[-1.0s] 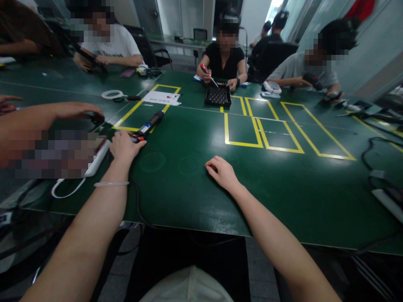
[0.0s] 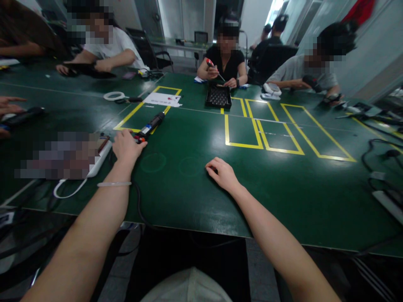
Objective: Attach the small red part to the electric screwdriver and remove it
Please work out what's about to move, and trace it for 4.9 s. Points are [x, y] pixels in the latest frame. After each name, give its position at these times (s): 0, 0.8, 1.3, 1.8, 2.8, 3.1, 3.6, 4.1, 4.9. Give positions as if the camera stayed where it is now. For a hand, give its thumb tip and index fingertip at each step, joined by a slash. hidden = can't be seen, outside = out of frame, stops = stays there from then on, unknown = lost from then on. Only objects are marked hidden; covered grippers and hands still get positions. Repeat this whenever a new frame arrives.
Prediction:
black and blue electric screwdriver: [148, 128] [148, 129] [149, 129] [149, 129] [208, 152] [215, 156] stops
small red part: [142, 140] [143, 140] [143, 140] [144, 140] [196, 163] [202, 168] [201, 165] [201, 166] [207, 163]
left hand: [147, 142]/[131, 133] [147, 142]/[134, 136] [147, 142]/[132, 135] [147, 144]/[137, 137] [197, 167]/[195, 159] [201, 171]/[202, 163] [201, 170]/[202, 161] [200, 170]/[203, 162] [200, 170]/[200, 160]
right hand: [208, 169]/[206, 170] [207, 168]/[206, 170] [208, 168]/[206, 170] [208, 169]/[207, 170] [205, 170]/[201, 167] [204, 171]/[201, 169] [202, 169]/[200, 168] [202, 169]/[200, 169] [208, 161]/[209, 162]

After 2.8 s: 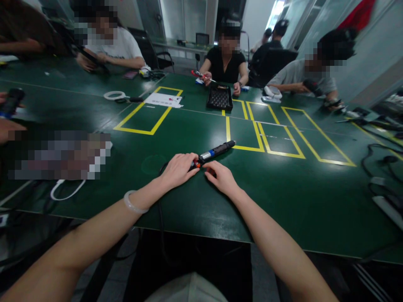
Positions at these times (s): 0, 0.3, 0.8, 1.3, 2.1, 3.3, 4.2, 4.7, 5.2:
black and blue electric screwdriver: [210, 154] [217, 158] [216, 159] [215, 159] [217, 156] [217, 159] [216, 158] [189, 142] [145, 128]
small red part: [198, 165] [204, 170] [203, 168] [203, 169] [209, 166] [204, 170] [205, 168] [176, 152] [138, 138]
left hand: [198, 169]/[197, 162] [202, 174]/[204, 165] [203, 173]/[204, 163] [202, 172]/[205, 164] [202, 172]/[202, 162] [200, 173]/[201, 156] [203, 172]/[199, 161] [178, 154]/[173, 147] [143, 140]/[130, 139]
right hand: [207, 173]/[203, 169] [205, 174]/[202, 171] [204, 171]/[201, 170] [204, 172]/[201, 171] [211, 164]/[211, 165] [206, 176]/[204, 174] [211, 171]/[206, 169] stops

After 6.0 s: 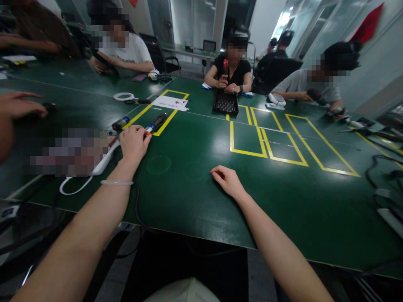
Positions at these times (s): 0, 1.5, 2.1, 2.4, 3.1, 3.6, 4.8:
black and blue electric screwdriver: [151, 128] [151, 129] [151, 129] [161, 132] [216, 157] stops
small red part: [147, 135] [206, 173] [206, 172] [207, 171] [207, 172] [207, 172] [206, 169]
left hand: [151, 137]/[148, 135] [187, 150]/[185, 144] [152, 142]/[139, 140] [161, 145]/[149, 142] [204, 172]/[200, 161] [205, 176]/[203, 163] [204, 171]/[200, 159]

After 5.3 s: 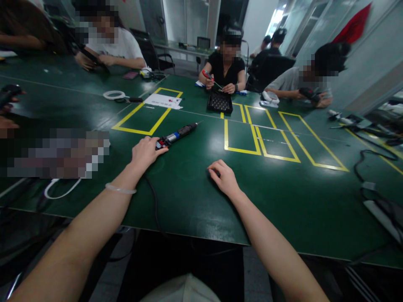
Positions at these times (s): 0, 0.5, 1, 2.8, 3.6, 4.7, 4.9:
black and blue electric screwdriver: [176, 136] [147, 128] [147, 127] [147, 130] [181, 138] [215, 157] [215, 157]
small red part: [166, 146] [139, 138] [139, 136] [201, 169] [201, 170] [203, 170] [205, 170]
left hand: [168, 149]/[160, 141] [144, 139]/[130, 131] [142, 138]/[137, 138] [147, 143]/[131, 140] [175, 153]/[167, 147] [204, 174]/[198, 163] [204, 172]/[198, 162]

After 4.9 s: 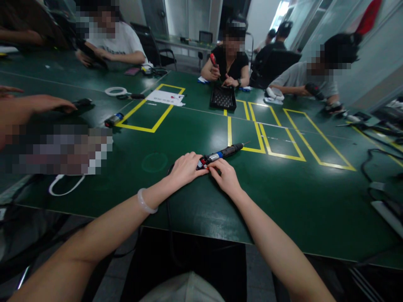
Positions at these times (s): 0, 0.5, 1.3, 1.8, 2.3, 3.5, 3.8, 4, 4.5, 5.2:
black and blue electric screwdriver: [219, 155] [202, 146] [148, 125] stops
small red part: [208, 168] [188, 155] [141, 136] [141, 135] [137, 132] [198, 175] [203, 170] stops
left hand: [207, 170]/[201, 160] [188, 158]/[184, 148] [146, 137]/[135, 128] [143, 137]/[138, 135] [141, 135]/[138, 131] [202, 171]/[209, 161] [203, 168]/[202, 169] [203, 171]/[202, 169] [195, 160]/[193, 156] [149, 140]/[134, 140]
right hand: [210, 168]/[207, 170] [214, 168]/[211, 169] [213, 169]/[210, 171] [213, 170]/[210, 171] [212, 170]/[210, 171] [202, 176]/[201, 171] [203, 174]/[206, 169] [204, 172]/[207, 167] stops

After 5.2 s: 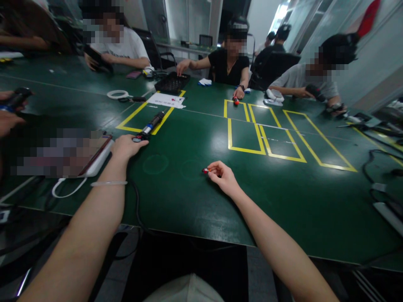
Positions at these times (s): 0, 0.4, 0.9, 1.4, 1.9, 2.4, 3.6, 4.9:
black and blue electric screwdriver: [149, 128] [166, 134] [206, 151] [217, 158] [216, 158] [217, 157] [147, 126] [145, 127]
small red part: [205, 171] [205, 172] [205, 171] [205, 171] [205, 171] [206, 169] [140, 139] [197, 170]
left hand: [150, 143]/[136, 142] [164, 147]/[154, 144] [196, 166]/[191, 157] [203, 174]/[200, 163] [203, 175]/[201, 163] [206, 173]/[201, 163] [145, 141]/[130, 140] [200, 167]/[206, 159]

